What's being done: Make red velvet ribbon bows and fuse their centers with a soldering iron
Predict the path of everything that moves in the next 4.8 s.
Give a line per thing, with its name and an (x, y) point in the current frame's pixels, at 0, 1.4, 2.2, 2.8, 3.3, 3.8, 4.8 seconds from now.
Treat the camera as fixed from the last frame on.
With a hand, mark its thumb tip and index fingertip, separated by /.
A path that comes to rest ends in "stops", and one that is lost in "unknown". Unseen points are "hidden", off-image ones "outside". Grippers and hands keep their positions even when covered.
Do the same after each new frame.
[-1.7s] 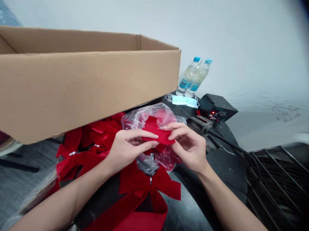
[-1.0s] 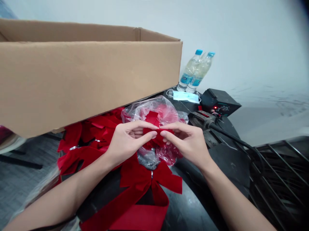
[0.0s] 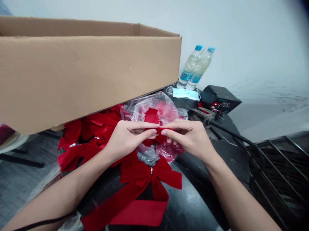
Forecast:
red velvet bow: (152, 173) (151, 176) (160, 191) (168, 180) (170, 170) (167, 155) (167, 157)
short red velvet strip: (159, 131) (173, 195) (195, 207) (215, 193) (214, 170) (220, 161) (172, 157)
left hand: (157, 133)/(159, 125) (151, 181)/(155, 171) (162, 212)/(168, 205) (154, 207)/(170, 179) (177, 171)/(175, 184) (171, 152)/(164, 151) (169, 151)/(164, 150)
right hand: (162, 132)/(159, 129) (173, 192)/(173, 197) (202, 211)/(196, 208) (226, 194)/(220, 199) (225, 171)/(219, 173) (216, 164)/(213, 162) (175, 163)/(174, 165)

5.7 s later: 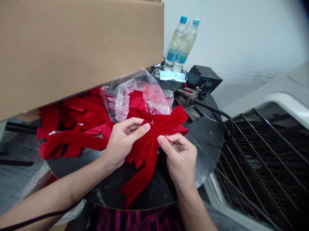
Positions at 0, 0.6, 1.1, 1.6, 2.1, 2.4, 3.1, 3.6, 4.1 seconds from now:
red velvet bow: (154, 133) (157, 139) (159, 135) (162, 138) (161, 152) (158, 152) (152, 141) (151, 138) (152, 144)
short red velvet strip: (155, 133) (158, 141) (159, 139) (160, 143) hidden hidden hidden hidden hidden
left hand: (152, 125)/(149, 125) (154, 140)/(148, 134) (157, 147)/(153, 137) (157, 143)/(147, 137) (154, 146)/(155, 151) (155, 147)/(152, 145) (155, 136)/(148, 135) (150, 132)/(154, 121) (155, 142)/(150, 132)
right hand: (158, 137)/(162, 141) (162, 143)/(170, 149) (161, 143)/(166, 147) (168, 145)/(173, 152) (176, 167)/(170, 160) (173, 167)/(165, 166) (152, 194)/(142, 184) (171, 153)/(159, 147) (167, 155)/(160, 152)

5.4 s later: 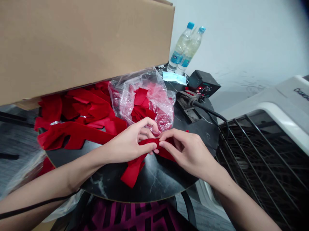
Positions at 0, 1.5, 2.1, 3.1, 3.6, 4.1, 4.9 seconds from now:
red velvet bow: (154, 146) (157, 137) (151, 127) (146, 120) (156, 128) (156, 127) (163, 140)
left hand: (161, 146)/(157, 133) (161, 133)/(159, 134) (152, 123)/(150, 117) (147, 114)/(145, 110) (156, 131)/(154, 120) (157, 126)/(156, 119) (161, 139)/(163, 139)
right hand: (161, 143)/(160, 142) (171, 145)/(164, 141) (154, 136)/(151, 138) outside/(149, 230) (217, 116)/(216, 133) (197, 149)/(188, 151) (164, 138)/(163, 144)

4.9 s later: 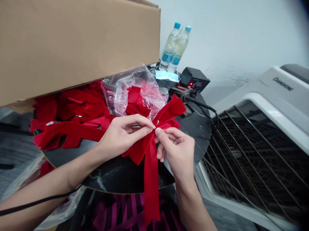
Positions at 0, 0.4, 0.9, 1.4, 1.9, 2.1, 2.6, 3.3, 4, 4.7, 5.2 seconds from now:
red velvet bow: (155, 130) (154, 126) (154, 127) (150, 127) (148, 127) stops
black soldering iron: (193, 101) (193, 101) (194, 100) (214, 119) (190, 139) (186, 139) (182, 138) (180, 139) (178, 143) (176, 142) (175, 142)
left hand: (153, 129)/(155, 129) (153, 127)/(156, 123) (154, 127)/(156, 123) (150, 126)/(154, 124) (150, 126)/(152, 124) (149, 127)/(152, 124) (148, 128)/(153, 124) stops
right hand: (155, 128)/(156, 135) (180, 116)/(177, 125) (185, 98)/(192, 96) (210, 116)/(215, 117) (183, 135)/(187, 134) (176, 137)/(180, 133) (172, 136)/(177, 133) (169, 136)/(175, 134) (168, 139)/(173, 137) (165, 139)/(170, 138) (162, 140)/(167, 138)

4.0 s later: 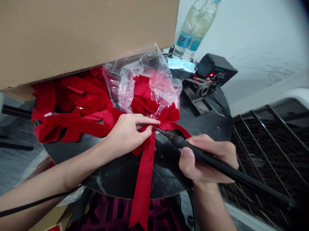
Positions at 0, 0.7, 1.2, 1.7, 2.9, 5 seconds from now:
red velvet bow: (155, 127) (154, 127) (154, 127) (157, 126) (150, 140) hidden
black soldering iron: (199, 154) (196, 153) (194, 152) (258, 105) (211, 92) (212, 94)
left hand: (154, 127)/(161, 122) (153, 127)/(160, 122) (154, 127)/(161, 122) (153, 126)/(160, 119) (145, 148)/(150, 131) outside/(9, 151)
right hand: (182, 144)/(189, 143) (178, 144)/(185, 143) (174, 145)/(181, 144) (253, 100)/(265, 105) (202, 94)/(207, 92) (145, 122)/(151, 118)

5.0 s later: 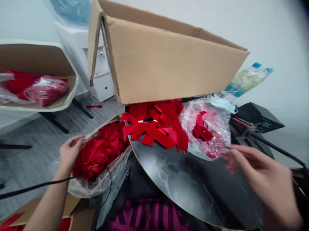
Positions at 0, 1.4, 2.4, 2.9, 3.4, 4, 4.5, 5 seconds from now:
red velvet bow: (141, 125) (187, 123) (213, 143) (213, 143) (213, 143) (213, 143) (213, 143) (202, 149)
short red velvet strip: hidden (233, 123) (232, 132) (234, 133) (231, 136) (231, 136) (229, 137) (267, 150)
left hand: (88, 135)/(89, 134) (204, 122)/(195, 113) (234, 138)/(230, 128) (231, 137)/(230, 132) (232, 136)/(230, 132) (227, 138)/(228, 134) (227, 138)/(227, 135) (202, 149)/(197, 141)
right hand: (228, 152)/(225, 149) (238, 123)/(230, 119) (237, 139)/(240, 136) (237, 140)/(238, 139) (231, 140)/(227, 134) (234, 140)/(230, 137) (229, 141)/(225, 137) (276, 155)/(271, 153)

